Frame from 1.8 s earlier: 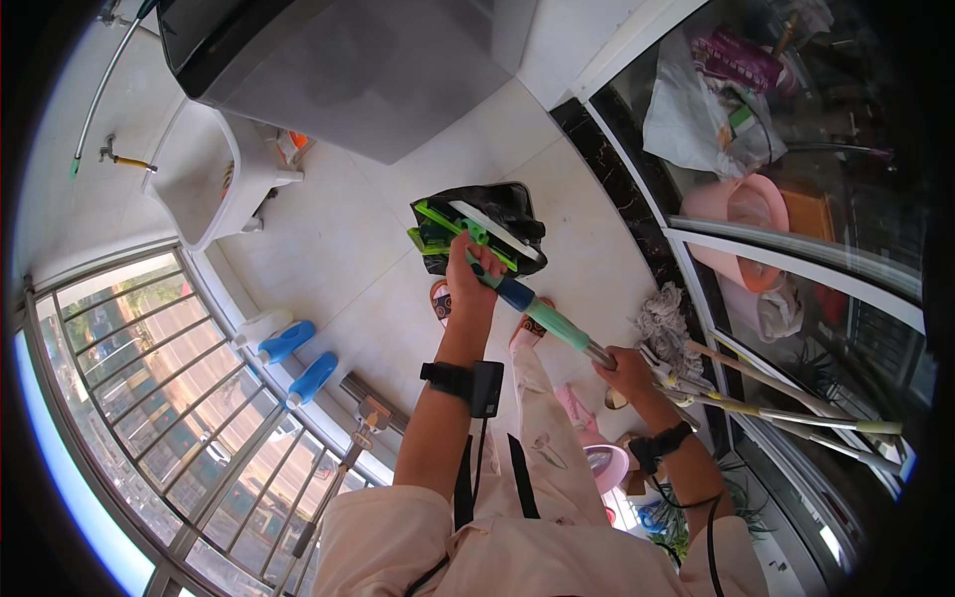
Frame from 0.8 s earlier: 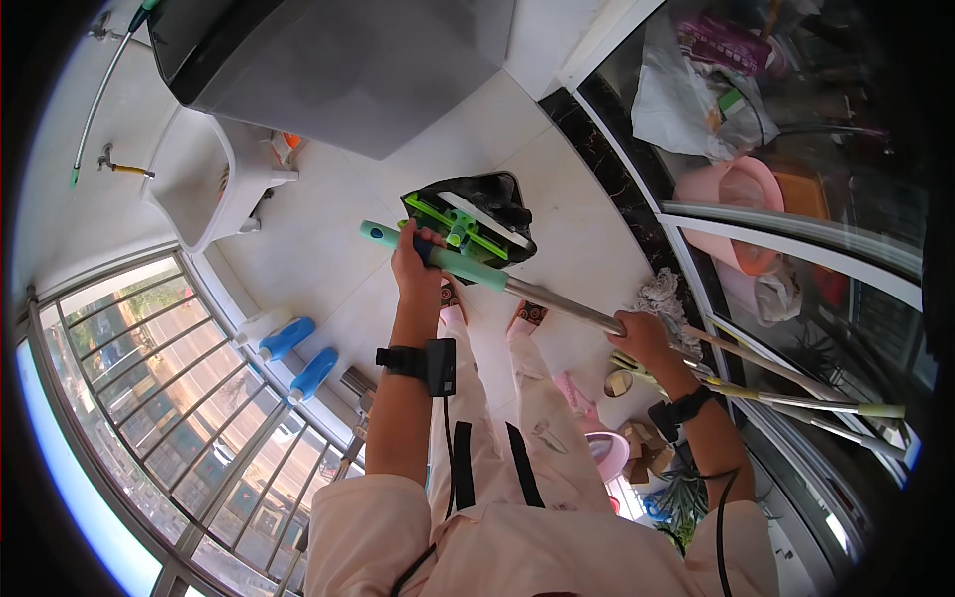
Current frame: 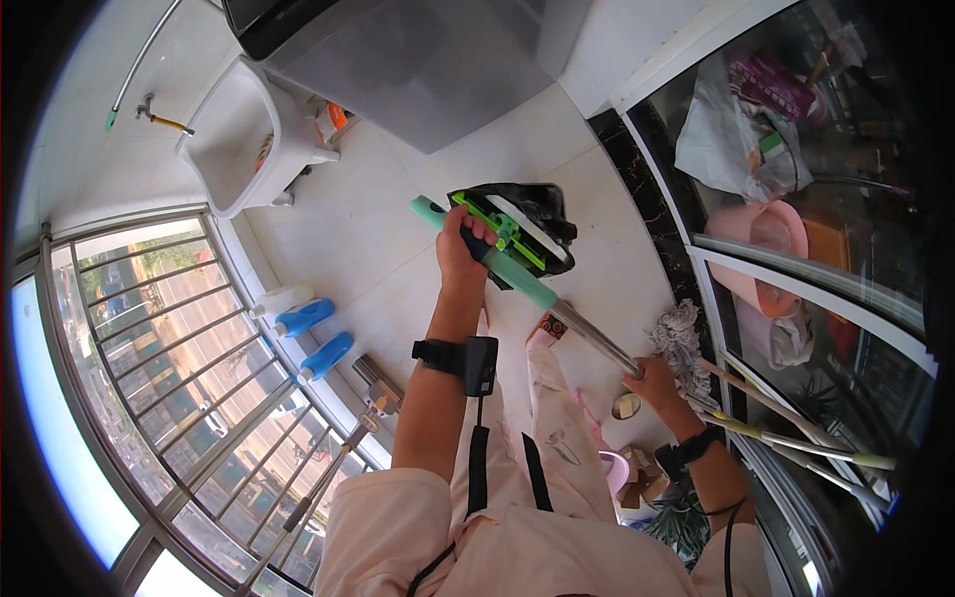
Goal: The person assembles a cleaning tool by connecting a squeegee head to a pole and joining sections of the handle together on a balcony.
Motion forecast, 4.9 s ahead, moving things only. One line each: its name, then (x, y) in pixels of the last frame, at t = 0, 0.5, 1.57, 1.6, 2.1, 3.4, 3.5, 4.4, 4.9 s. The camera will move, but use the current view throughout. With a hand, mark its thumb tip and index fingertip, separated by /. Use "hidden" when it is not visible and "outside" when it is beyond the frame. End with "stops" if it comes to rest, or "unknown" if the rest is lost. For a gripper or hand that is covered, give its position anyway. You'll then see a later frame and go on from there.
short steel pole with green and blue grip: (531, 288) (555, 297) (611, 314) (611, 313) (612, 326) (603, 332) (597, 328) (602, 313) (607, 351)
left hand: (462, 205)/(462, 224) (442, 193)/(452, 215) (510, 214)/(510, 239) (515, 216)/(516, 242) (599, 303)/(605, 258) (534, 286)/(535, 285) (533, 282)/(529, 280) (526, 291)/(525, 280) (545, 282)/(545, 278)
right hand: (624, 376)/(632, 375) (646, 377)/(657, 372) (614, 349)/(615, 331) (606, 343)/(604, 330) (600, 348)/(605, 343) (600, 357)/(609, 359) (597, 354)/(606, 356) (612, 314)/(623, 307) (585, 365)/(587, 356)

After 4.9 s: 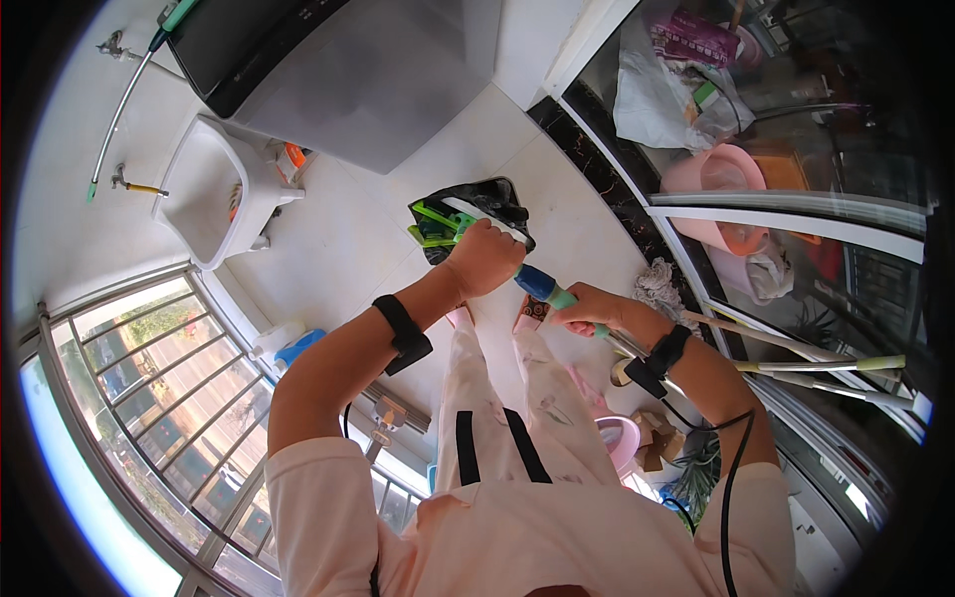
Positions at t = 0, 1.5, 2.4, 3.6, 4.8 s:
short steel pole with green and blue grip: (575, 307) (601, 278) (585, 285) (643, 296) (623, 297)
left hand: (505, 258)/(504, 254) (431, 245)/(431, 231) (444, 209)/(445, 205) (488, 250)/(485, 235) (475, 247)/(475, 234)
right hand: (556, 324)/(558, 317) (530, 275)/(550, 258) (510, 284)/(523, 276) (568, 293)/(574, 274) (564, 295)/(574, 276)

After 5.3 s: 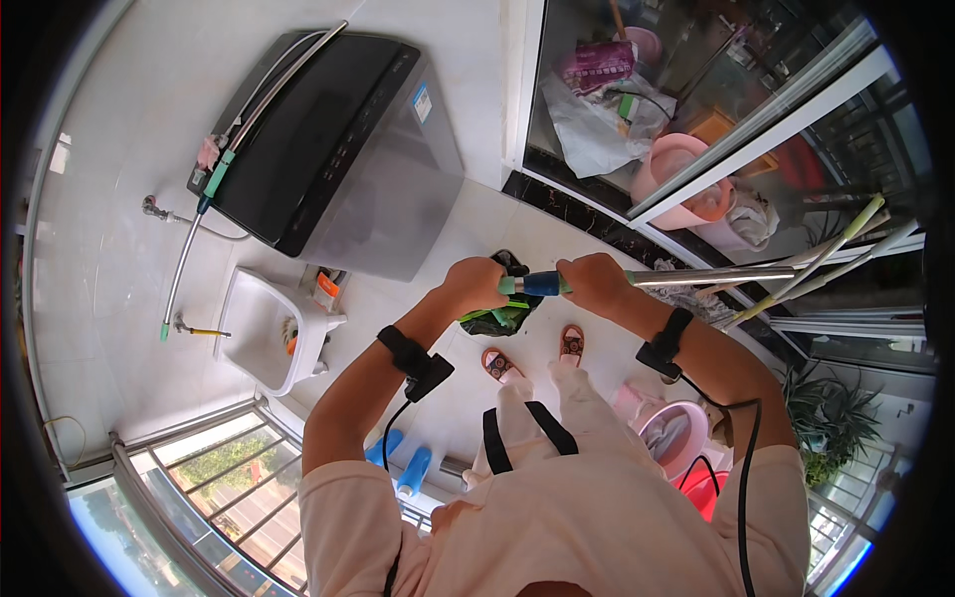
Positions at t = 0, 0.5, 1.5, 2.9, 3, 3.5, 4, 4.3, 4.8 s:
short steel pole with green and blue grip: (612, 279) (590, 284) (558, 243) (567, 299) (568, 299) (532, 217) (562, 226) (581, 266) (560, 259)
left hand: (498, 311)/(491, 293) (510, 217)/(522, 207) (469, 160)/(468, 185) (484, 203)/(484, 230) (488, 195)/(474, 232) (463, 157)/(471, 176) (562, 234)/(561, 196) (563, 286)/(588, 246) (517, 233)/(512, 213)
right hand: (567, 293)/(569, 276) (555, 281)/(566, 281) (534, 243)/(542, 233) (520, 290)/(530, 284) (514, 288)/(525, 283) (503, 218)/(514, 208) (533, 239)/(539, 224) (552, 272)/(558, 256) (550, 279)/(548, 229)

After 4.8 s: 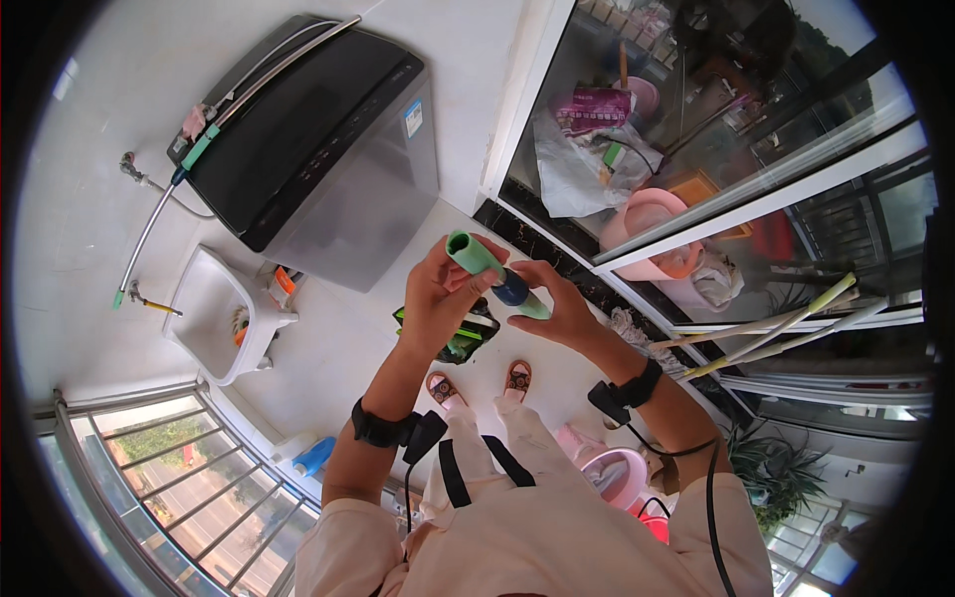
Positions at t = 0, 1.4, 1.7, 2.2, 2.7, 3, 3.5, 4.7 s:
short steel pole with green and blue grip: (530, 304) (365, 287) (329, 246) (256, 192) (241, 119) (264, 125) (282, 131) (294, 139)
long steel pole with green grip and tip: (200, 148) (200, 148) (200, 148) (200, 148) (200, 148) (200, 148) (200, 148) (207, 173)
left hand: (493, 275)/(491, 253) (271, 297)/(280, 285) (277, 262)/(283, 255) (197, 217)/(205, 215) (188, 122)/(193, 122) (204, 117)/(209, 120) (216, 123)/(225, 125) (208, 202)/(204, 196)
right hand: (515, 321)/(521, 270) (552, 326)/(565, 312) (519, 293)/(532, 278) (543, 199)/(540, 169) (454, 207)/(450, 186) (374, 164)/(371, 146) (319, 124)/(316, 111) (252, 133)/(245, 117)

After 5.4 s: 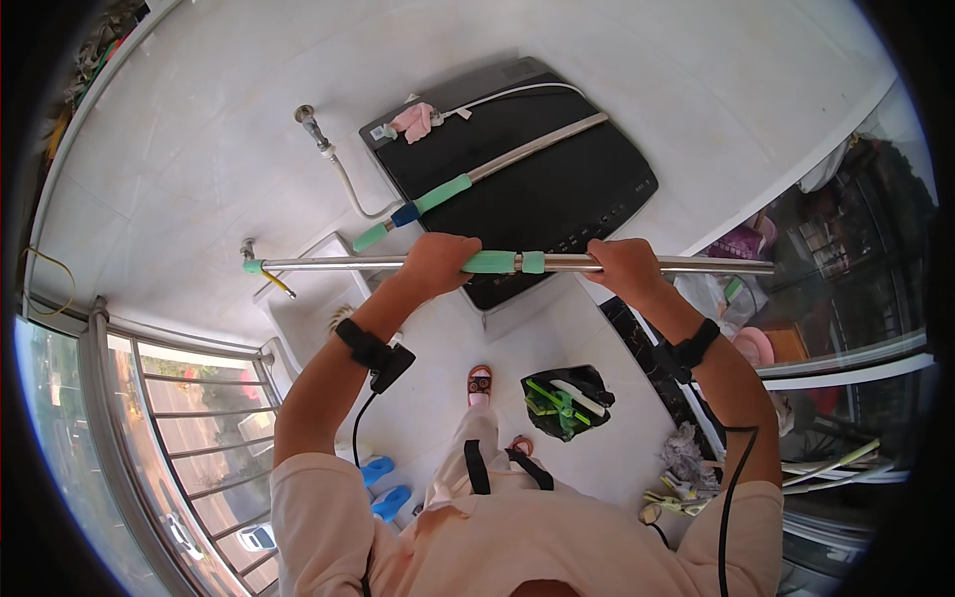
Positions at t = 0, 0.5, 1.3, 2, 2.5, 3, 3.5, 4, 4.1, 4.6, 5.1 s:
short steel pole with green and blue grip: (470, 178) (489, 209) (480, 178) (476, 170) (451, 155) (437, 141) (429, 138) (429, 140) (430, 141) (436, 131) (436, 131)
long steel pole with green grip and tip: (504, 263) (505, 240) (501, 223) (483, 200) (456, 179) (427, 162) (427, 153) (429, 155) (429, 155) (424, 144) (424, 144)
left hand: (467, 269)/(466, 257) (473, 251)/(473, 232) (471, 233)/(468, 220) (470, 207)/(461, 187) (422, 174)/(423, 157) (412, 175)/(407, 150) (409, 172)/(407, 142) (412, 177)/(408, 142) (411, 177)/(405, 141) (347, 199)/(352, 194) (364, 305)/(379, 305)
right hand: (587, 271)/(601, 258) (570, 243)/(581, 233) (573, 233)/(584, 223) (548, 201)/(558, 189) (516, 178)/(523, 164) (480, 147)/(481, 130) (513, 144)/(509, 118) (525, 145)/(520, 118) (525, 145)/(520, 116) (629, 203)/(589, 203) (713, 421)/(687, 412)

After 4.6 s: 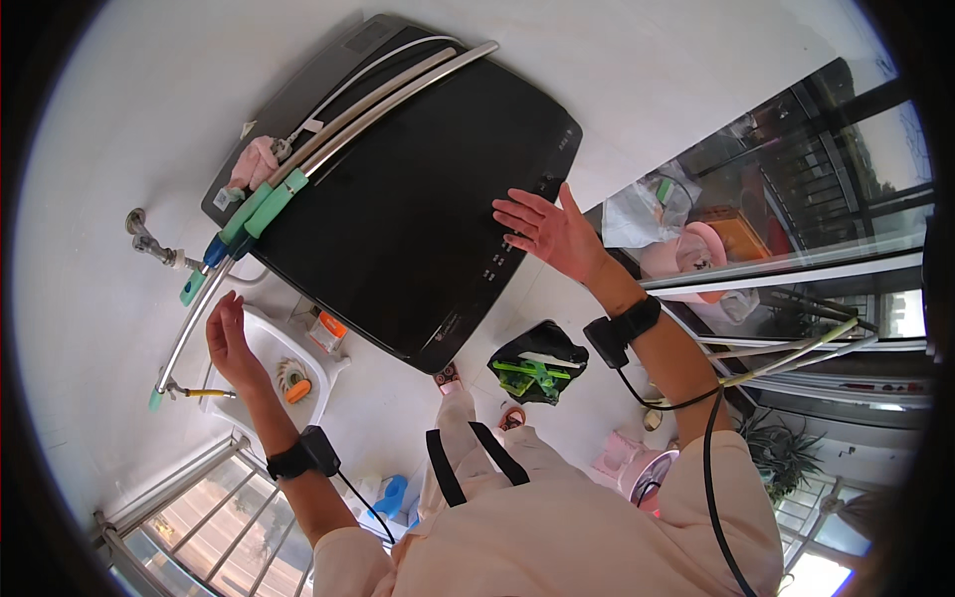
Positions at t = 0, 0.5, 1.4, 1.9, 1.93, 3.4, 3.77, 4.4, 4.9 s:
left hand: (224, 313)/(226, 300) (305, 394)/(320, 383) (318, 480)/(324, 472) (278, 448)/(282, 442) (275, 449)/(279, 443) (253, 380)/(260, 371) (259, 386)/(262, 388) (252, 389)/(257, 382) (256, 382)/(260, 370)
right hand: (566, 182)/(512, 191) (700, 360)/(671, 355) (528, 423)/(521, 423) (285, 419)/(279, 402) (271, 418)/(264, 398) (246, 371)/(247, 372) (254, 382)/(258, 388) (250, 372)/(253, 376) (250, 392)/(248, 392)

